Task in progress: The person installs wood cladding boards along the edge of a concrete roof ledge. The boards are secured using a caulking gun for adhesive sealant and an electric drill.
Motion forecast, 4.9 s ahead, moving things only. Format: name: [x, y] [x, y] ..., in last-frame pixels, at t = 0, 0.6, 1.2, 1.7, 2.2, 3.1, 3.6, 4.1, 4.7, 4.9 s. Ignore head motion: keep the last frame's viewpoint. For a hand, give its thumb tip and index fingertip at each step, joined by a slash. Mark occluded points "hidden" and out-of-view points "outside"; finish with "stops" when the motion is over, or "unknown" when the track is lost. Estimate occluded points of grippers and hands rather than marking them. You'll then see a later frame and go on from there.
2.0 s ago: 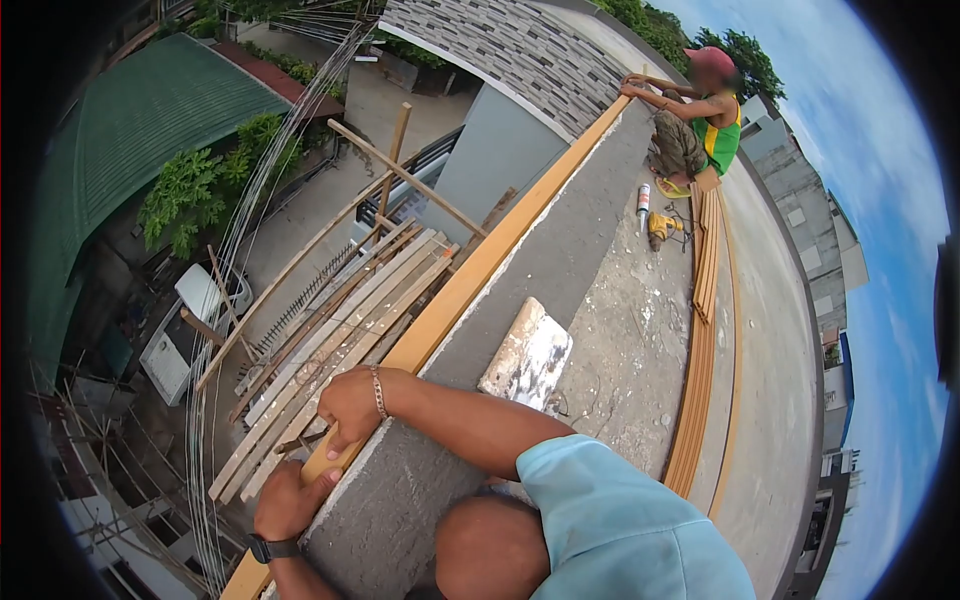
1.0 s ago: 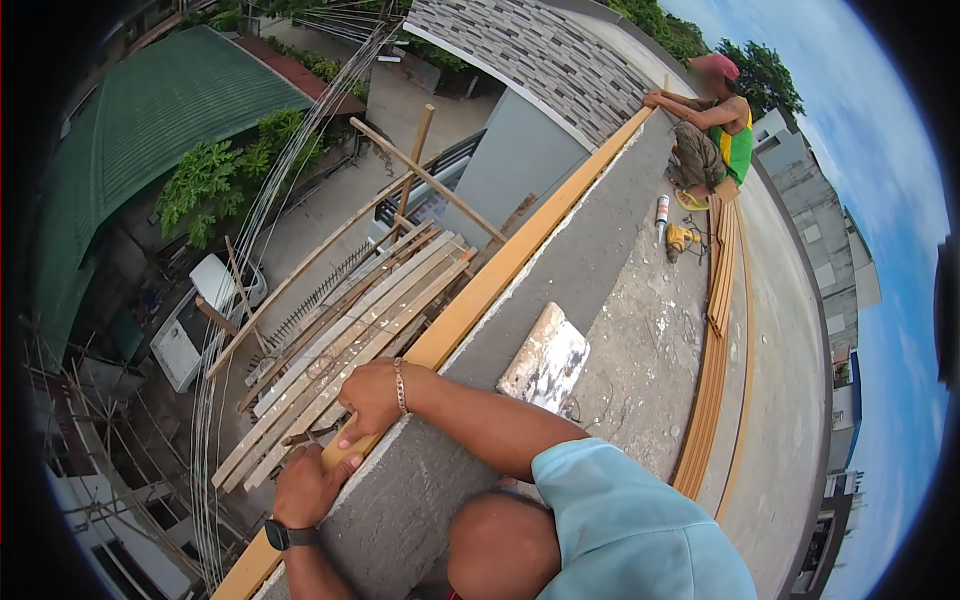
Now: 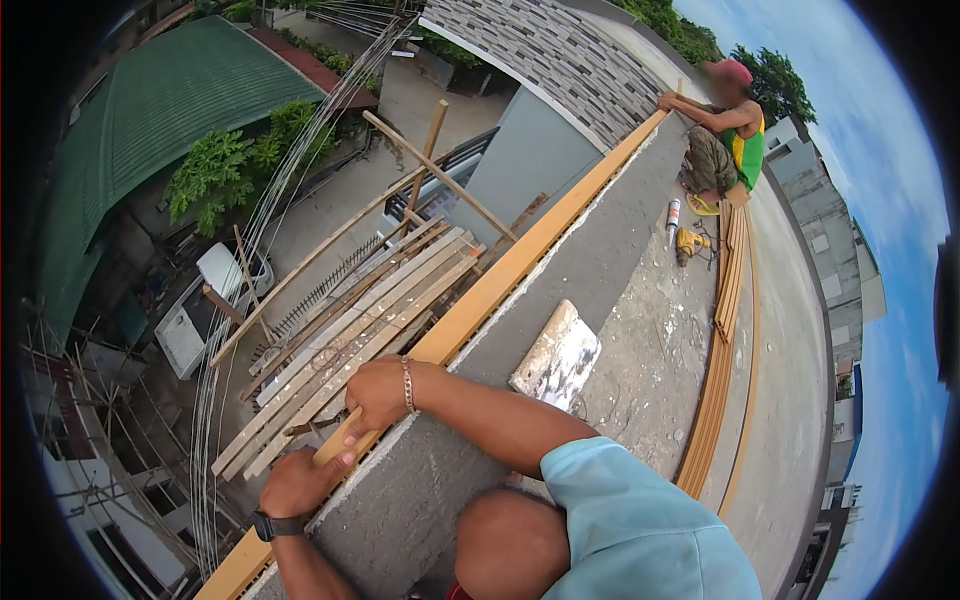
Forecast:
long tan wood trim board: [429, 354] [411, 368] [344, 451] [336, 456] [333, 459] [313, 488] [314, 488] [320, 484] [339, 465] [357, 452]
left hand: [352, 457]/[316, 472] [357, 459]/[322, 479] [358, 461]/[336, 472] [355, 466]/[333, 476] [347, 456]/[323, 462] [214, 587]/[208, 593] stops
right hand: [355, 444]/[373, 414] [352, 444]/[377, 414] [364, 433]/[369, 411] [358, 476]/[328, 433] [370, 491]/[345, 435] [368, 489]/[347, 440] [343, 483]/[351, 433] [353, 490]/[335, 441] [364, 499]/[344, 447] [366, 496]/[347, 446]

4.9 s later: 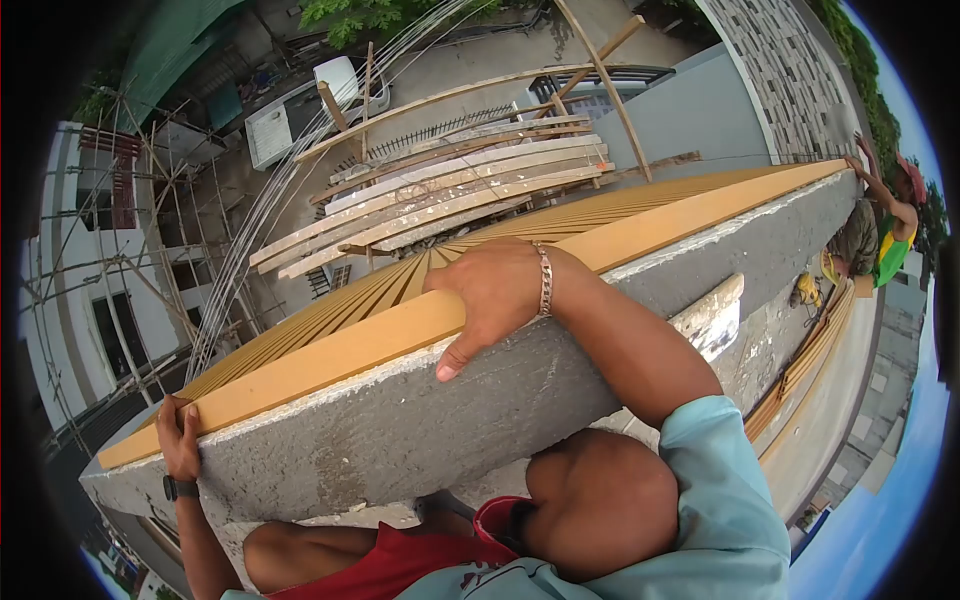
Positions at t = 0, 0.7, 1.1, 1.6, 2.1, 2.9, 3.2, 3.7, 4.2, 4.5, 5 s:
long tan wood trim board: [450, 310] [490, 284] [519, 269] [540, 266] [546, 266] [542, 275] [538, 272] [545, 263] [545, 263] stops
left hand: [189, 407]/[185, 412] [185, 404]/[182, 411] [193, 411]/[171, 395] [191, 411]/[180, 403] [187, 408]/[184, 405] [189, 409]/[182, 414] [188, 406]/[182, 412] [189, 407]/[177, 394] [190, 410]/[177, 397] [192, 413]/[173, 397] [187, 409]/[185, 411]
right hand: [455, 377]/[450, 301] [461, 383]/[449, 306] [457, 367]/[467, 286] [507, 256]/[565, 267] stops

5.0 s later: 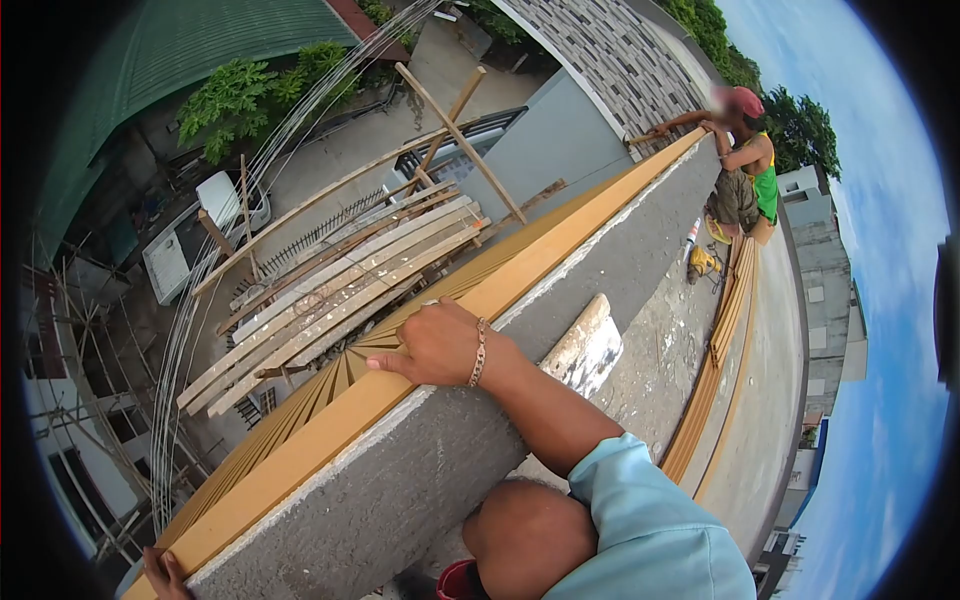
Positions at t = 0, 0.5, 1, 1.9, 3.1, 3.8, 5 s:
long tan wood trim board: [423, 352] [425, 356] [424, 357] [428, 357] [431, 360] [440, 364] [432, 353]

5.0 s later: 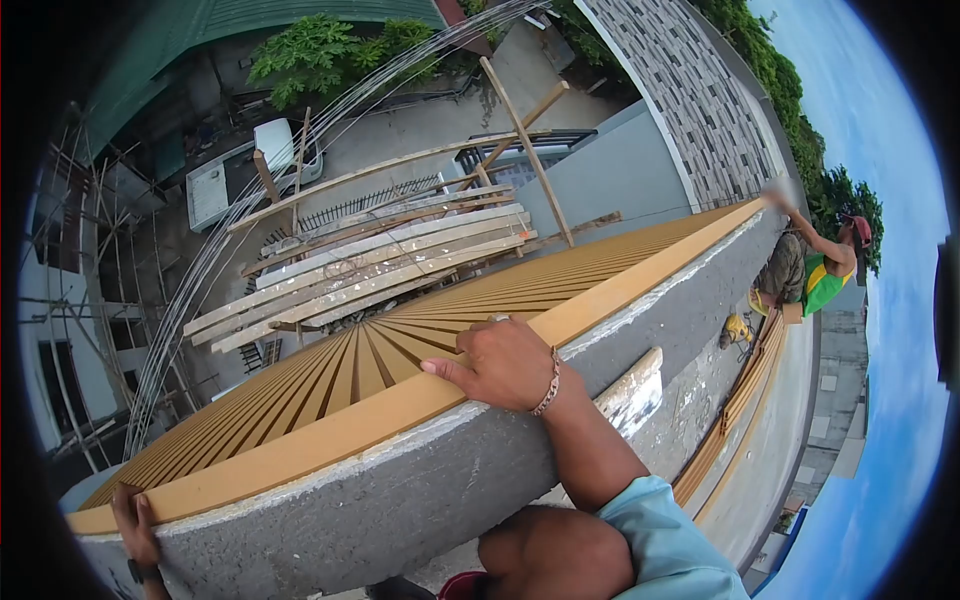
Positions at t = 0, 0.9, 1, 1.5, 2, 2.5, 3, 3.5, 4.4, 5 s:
long tan wood trim board: [483, 364] [472, 369] [471, 368] [470, 367] [463, 375] [326, 438] [326, 442] [354, 433] [456, 375] [461, 361]
left hand: [130, 496]/[126, 487] [144, 500]/[137, 502] [144, 499]/[137, 501] [144, 499]/[138, 502] [145, 500]/[139, 502] [149, 494]/[143, 492] [148, 496]/[142, 494] [146, 494]/[142, 495] [145, 496]/[139, 497] [139, 486]/[138, 497]

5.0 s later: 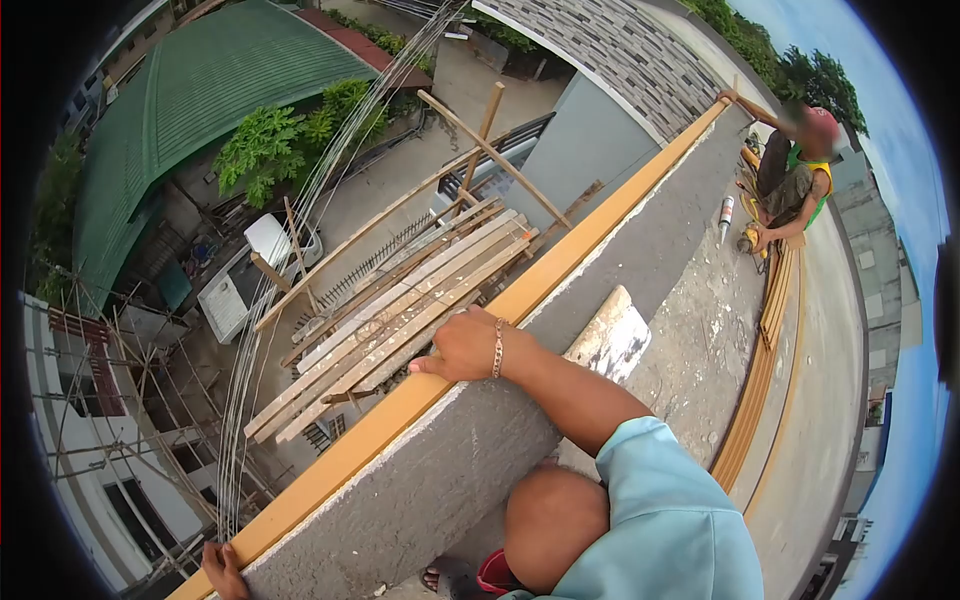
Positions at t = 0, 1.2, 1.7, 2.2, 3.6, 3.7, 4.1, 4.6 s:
long tan wood trim board: [453, 360] [462, 347] [457, 350] [463, 349] [465, 343] [465, 343] [463, 343] [455, 346]
left hand: [224, 542]/[226, 554] [222, 547]/[210, 543] stops

